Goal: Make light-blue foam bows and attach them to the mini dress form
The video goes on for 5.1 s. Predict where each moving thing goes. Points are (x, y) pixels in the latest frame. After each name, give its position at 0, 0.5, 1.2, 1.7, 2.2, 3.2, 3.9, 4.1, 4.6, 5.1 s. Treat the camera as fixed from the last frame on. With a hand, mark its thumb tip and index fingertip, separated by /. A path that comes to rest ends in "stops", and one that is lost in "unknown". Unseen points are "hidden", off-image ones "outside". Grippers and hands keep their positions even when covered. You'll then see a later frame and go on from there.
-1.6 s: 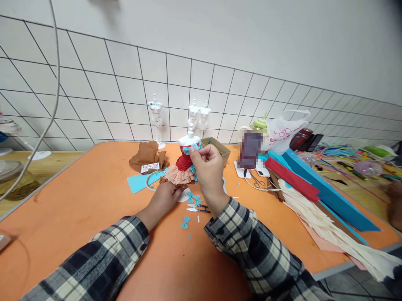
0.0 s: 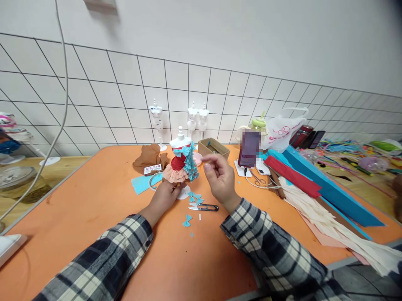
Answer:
mini dress form with red and peach dress: (180, 163) (180, 161) (180, 161) (182, 161) (183, 162) (185, 163) stops
light-blue foam bow: (187, 221) (187, 221) (187, 221) (186, 223) (188, 200) (187, 158) (188, 156) (188, 156) (186, 156) (182, 161)
right hand: (206, 164)/(201, 161) (194, 212)/(186, 208) (191, 208)/(187, 205) (189, 221)/(187, 221) (191, 198)/(188, 188) (191, 158)/(193, 155) (194, 155)/(195, 149) (191, 156)/(192, 150) (190, 158)/(191, 159) (188, 158)/(188, 159)

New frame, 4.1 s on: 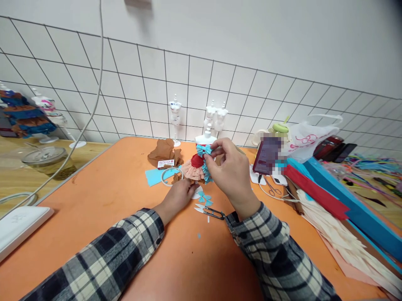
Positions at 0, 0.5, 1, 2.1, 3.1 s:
right hand: (209, 156)/(211, 149) (209, 158)/(210, 159) (207, 158)/(206, 159) (211, 154)/(210, 154) (214, 152)/(210, 151)

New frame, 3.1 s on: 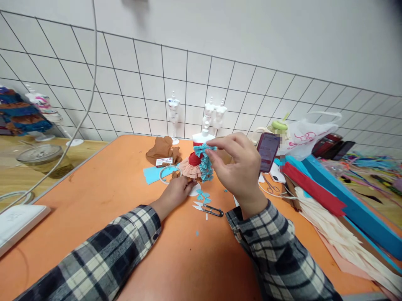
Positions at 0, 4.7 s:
left hand: (193, 182)/(195, 186) (195, 183)/(200, 175)

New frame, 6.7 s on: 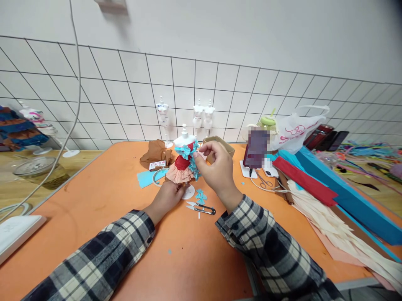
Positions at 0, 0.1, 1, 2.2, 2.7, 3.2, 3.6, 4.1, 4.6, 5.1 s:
mini dress form with red and peach dress: (183, 163) (183, 163) (181, 161) (188, 162) (188, 163) (185, 163) (186, 164) (184, 152) stops
light-blue foam bow: (190, 153) (189, 154) (191, 159) (192, 152) (192, 151) (187, 152) (188, 153) (178, 142) stops
left hand: (186, 184)/(189, 184) (187, 185)/(189, 184) (186, 184)/(187, 187) (188, 185)/(192, 177) (187, 186)/(192, 178) (187, 184)/(192, 180) (186, 185)/(191, 182) (187, 179)/(188, 180) (172, 183)/(167, 182) (177, 190)/(181, 188)
right hand: (197, 153)/(200, 151) (195, 154)/(198, 154) (196, 159)/(196, 161) (196, 155)/(198, 158) (193, 155)/(198, 158) (194, 158)/(200, 160) (197, 155)/(197, 155) (222, 172)/(220, 174) (242, 193)/(243, 195) (243, 198)/(242, 199)

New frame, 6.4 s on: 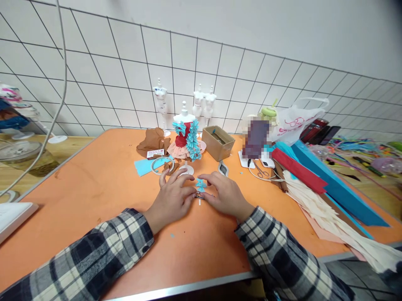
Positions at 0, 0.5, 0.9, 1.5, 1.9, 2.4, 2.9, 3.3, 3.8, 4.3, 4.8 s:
thin white tape strip: (199, 194) (197, 194) (198, 193) (197, 194) (190, 173) (204, 180) (210, 179) (224, 184) (228, 186) hidden hidden
left hand: (193, 193)/(197, 195) (193, 196)/(198, 200) (198, 193)/(200, 198) (198, 195)/(201, 199) (191, 185)/(194, 170) (204, 204)/(206, 179) (195, 198)/(202, 177) (194, 196)/(202, 177) (194, 196)/(203, 180) (191, 183)/(197, 191) (191, 185)/(195, 192)
right hand: (201, 193)/(200, 182) (199, 196)/(199, 196) (200, 192)/(200, 192) (202, 193)/(199, 196) (208, 182)/(223, 160) (205, 180)/(215, 162) (211, 178)/(219, 159) (227, 183)/(226, 170) (228, 185)/(228, 173) (208, 187)/(202, 178) (202, 193)/(192, 185)

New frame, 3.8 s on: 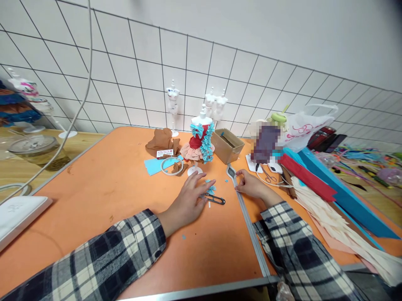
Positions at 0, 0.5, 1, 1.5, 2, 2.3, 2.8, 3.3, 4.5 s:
left hand: (204, 197)/(215, 182) (204, 184)/(209, 193) (204, 186)/(206, 194) (203, 185)/(206, 191) (200, 181)/(205, 185) (204, 186)/(204, 189) (203, 186)/(205, 191) (202, 187)/(205, 191) (201, 185)/(202, 191)
right hand: (237, 188)/(236, 176) (219, 189)/(213, 180) (214, 194)/(205, 187) (213, 195)/(203, 186) (210, 195)/(202, 180) (210, 196)/(201, 183) (210, 195)/(201, 185) (209, 196)/(200, 185) (212, 187)/(201, 183)

